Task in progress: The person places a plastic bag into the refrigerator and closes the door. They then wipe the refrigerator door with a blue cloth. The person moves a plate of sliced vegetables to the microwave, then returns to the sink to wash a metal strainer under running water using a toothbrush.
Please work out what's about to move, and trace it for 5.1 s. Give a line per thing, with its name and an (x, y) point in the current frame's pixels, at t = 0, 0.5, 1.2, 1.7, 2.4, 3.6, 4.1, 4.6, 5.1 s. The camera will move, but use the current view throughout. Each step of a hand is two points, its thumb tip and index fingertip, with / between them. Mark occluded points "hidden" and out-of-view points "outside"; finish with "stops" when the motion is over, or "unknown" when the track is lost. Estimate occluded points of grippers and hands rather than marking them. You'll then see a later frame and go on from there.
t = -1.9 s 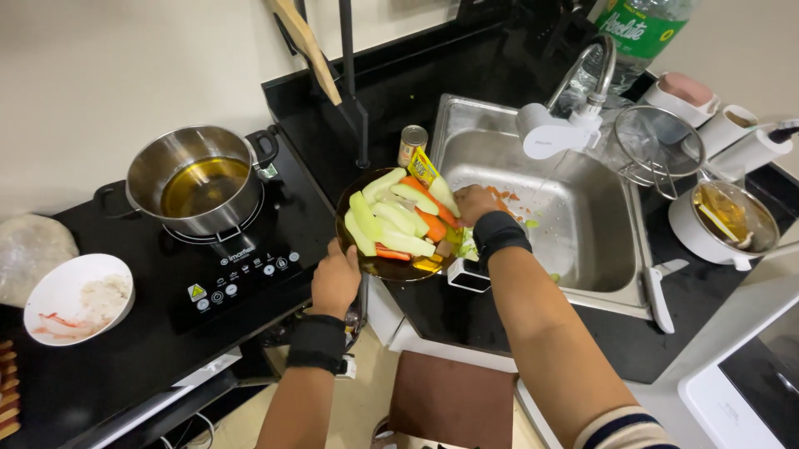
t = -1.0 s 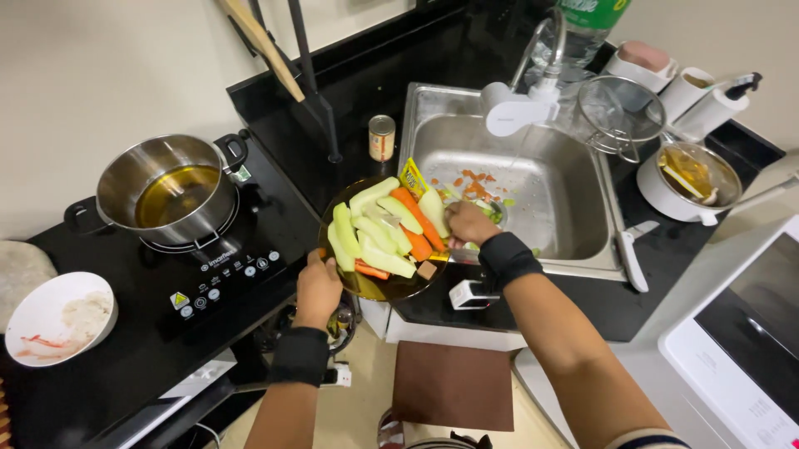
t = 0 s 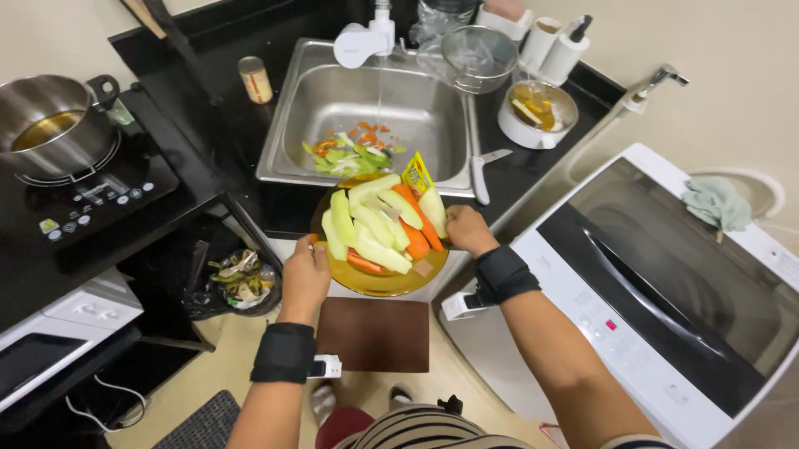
amber glass plate of sliced vegetables: (380, 234) (404, 256) (415, 283) (421, 293) (425, 298) (631, 279) (659, 282) (665, 280) (679, 277)
left hand: (321, 246)/(312, 236) (344, 262)/(336, 249) (359, 287)/(352, 273) (364, 297)/(358, 282) (366, 302)/(360, 285) (594, 269)/(581, 261) (625, 271)/(610, 264) (635, 268)/(618, 261) (630, 277)/(619, 255)
right hand: (452, 222)/(445, 223) (477, 251)/(469, 248) (488, 287)/(483, 280) (493, 300)/(488, 290) (497, 306)/(492, 295) (699, 295)/(704, 297) (714, 300)/(717, 306) (719, 298)/(721, 302) (737, 293)/(747, 293)

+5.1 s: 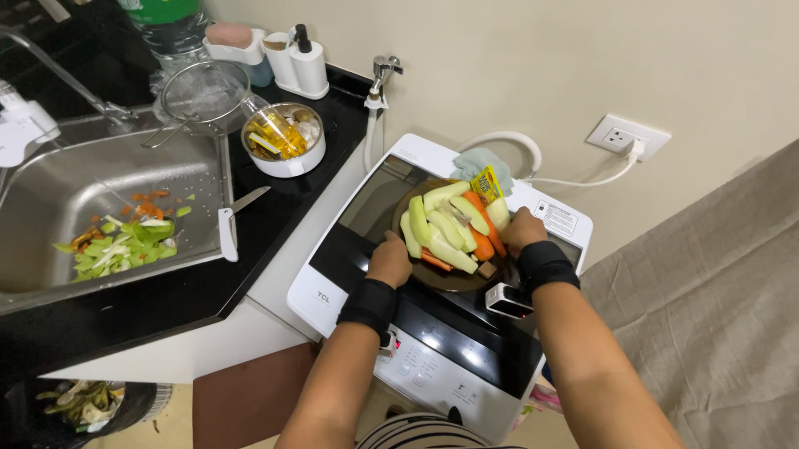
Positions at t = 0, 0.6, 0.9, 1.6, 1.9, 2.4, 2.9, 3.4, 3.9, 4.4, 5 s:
amber glass plate of sliced vegetables: (454, 234) (464, 225) (468, 225) (479, 215) stops
small white pot with yellow packets: (283, 138) (283, 138) (283, 138) (283, 138) (283, 138) (283, 138) (289, 138) (296, 140) (301, 146) (310, 146) (299, 139)
left hand: (400, 257)/(387, 238) (419, 253)/(408, 213) (428, 255)/(419, 214) (381, 233)/(375, 211) (323, 240)/(316, 233) (236, 185)/(242, 188) (253, 154)/(258, 157) (277, 155)/(279, 160) (280, 159)/(283, 164) (280, 162)/(279, 164) (162, 213)/(166, 211)
right hand: (502, 231)/(515, 226) (508, 221)/(516, 216) (515, 222)/(522, 215) (483, 193)/(484, 180) (390, 189)/(388, 184) (310, 196)/(316, 171) (306, 174)/(301, 146) (306, 159)/(302, 149) (305, 163)/(299, 154) (310, 169)/(305, 156) (230, 169)/(225, 165)

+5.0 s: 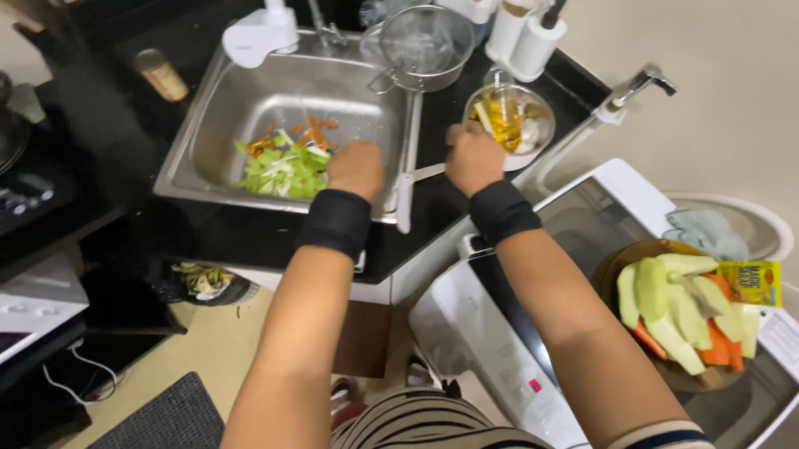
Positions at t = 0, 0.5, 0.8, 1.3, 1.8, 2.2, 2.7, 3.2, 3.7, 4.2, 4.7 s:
small white pot with yellow packets: (509, 125) (522, 110) stops
metal mesh strainer: (424, 45) (424, 45) (424, 45) (424, 45) (424, 45) (424, 45) (424, 45) (424, 45) (424, 45) (454, 33) (356, 122)
left hand: (369, 166)/(370, 163) (274, 251)/(262, 229) (262, 268)/(245, 232) (244, 271)/(243, 232) (247, 271)/(241, 224) (232, 121)/(233, 118) (292, 45)/outside (302, 53)/(295, 14) (278, 63)/(243, 29) (345, 109)/(344, 88) (329, 132)/(324, 104)
right hand: (456, 148)/(452, 141) (323, 241)/(323, 227) (325, 252)/(327, 217) (314, 251)/(321, 213) (311, 237)/(311, 201) (313, 128)/(326, 118) (333, 81)/(335, 78) (324, 108)/(319, 91) (351, 81)/(344, 72) (423, 94)/(440, 58) (388, 129)/(369, 104)

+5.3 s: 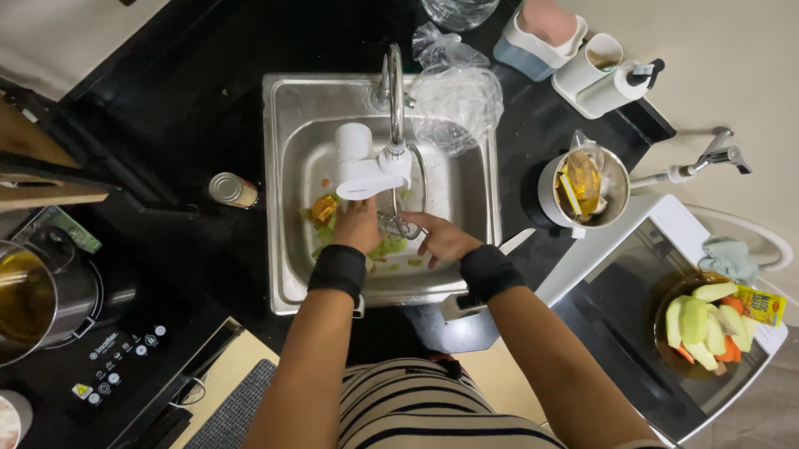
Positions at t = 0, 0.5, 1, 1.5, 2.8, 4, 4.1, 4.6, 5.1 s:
metal mesh strainer: (402, 187) (407, 190) (399, 205) (396, 193) (403, 208) (396, 228) (392, 228) (390, 226) (391, 216)
left hand: (378, 230)/(370, 181) (392, 232)/(372, 185) (388, 226)/(367, 188) (375, 217)/(380, 186) (365, 242)/(380, 201) (380, 249)/(390, 194) (382, 258)/(377, 192) (388, 237)/(364, 196) (392, 222)/(362, 194)
right hand: (430, 244)/(398, 214) (432, 245)/(406, 213) (433, 247)/(406, 208) (428, 255)/(409, 211) (403, 206)/(404, 204) (398, 222)/(401, 219) (396, 226)/(399, 226) (404, 227)/(408, 226) (397, 246)/(390, 234)

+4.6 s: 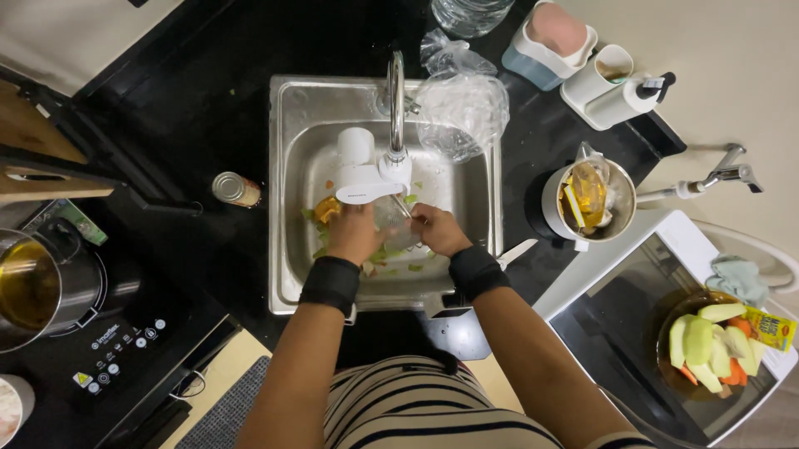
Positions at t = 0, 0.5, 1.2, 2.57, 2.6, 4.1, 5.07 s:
metal mesh strainer: (395, 222) (396, 212) (390, 213) (395, 213) (395, 213) (396, 206) (408, 202)
left hand: (391, 231)/(370, 190) (396, 217)/(368, 188) (392, 215)/(383, 185) (388, 215)/(382, 190) (388, 215)/(382, 191) (384, 222)/(382, 189) (406, 202)/(395, 181)
right hand: (408, 223)/(412, 222) (400, 241)/(393, 229) (398, 206)/(394, 183) (397, 205)/(391, 182) (397, 205)/(392, 181) (406, 199)/(398, 177) (415, 193)/(407, 177)

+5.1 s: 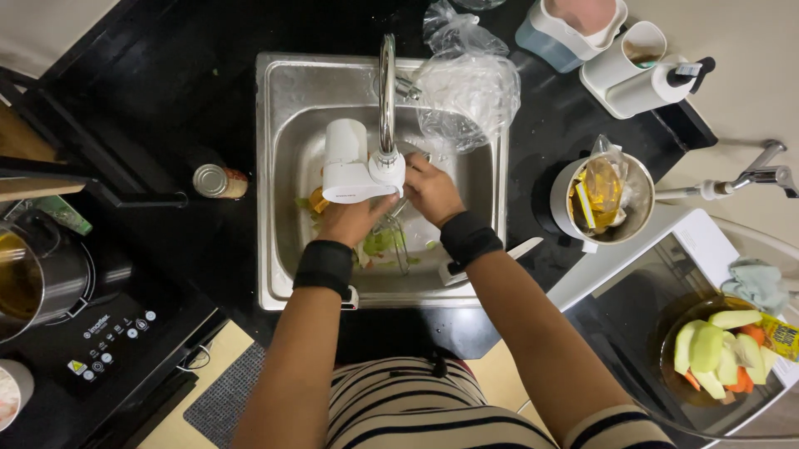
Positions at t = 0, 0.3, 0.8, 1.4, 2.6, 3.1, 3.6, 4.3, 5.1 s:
metal mesh strainer: (395, 200) (403, 194) (407, 196) (399, 210) (407, 224) (407, 222) (407, 224) (406, 225) (396, 229)
left hand: (392, 199)/(381, 175) (386, 199)/(385, 187) (377, 197)/(375, 184) (371, 196)/(370, 180) (377, 187)/(373, 160) (375, 189)/(375, 161) (382, 191)/(378, 169) (369, 206)/(361, 180) (303, 254)/(303, 248)
right hand: (402, 189)/(393, 173) (407, 189)/(408, 178) (407, 190)/(411, 183) (416, 201)/(405, 182) (416, 207)/(401, 188) (415, 209)/(401, 189) (416, 210)/(400, 187) (424, 204)/(406, 182) (429, 200)/(423, 181)

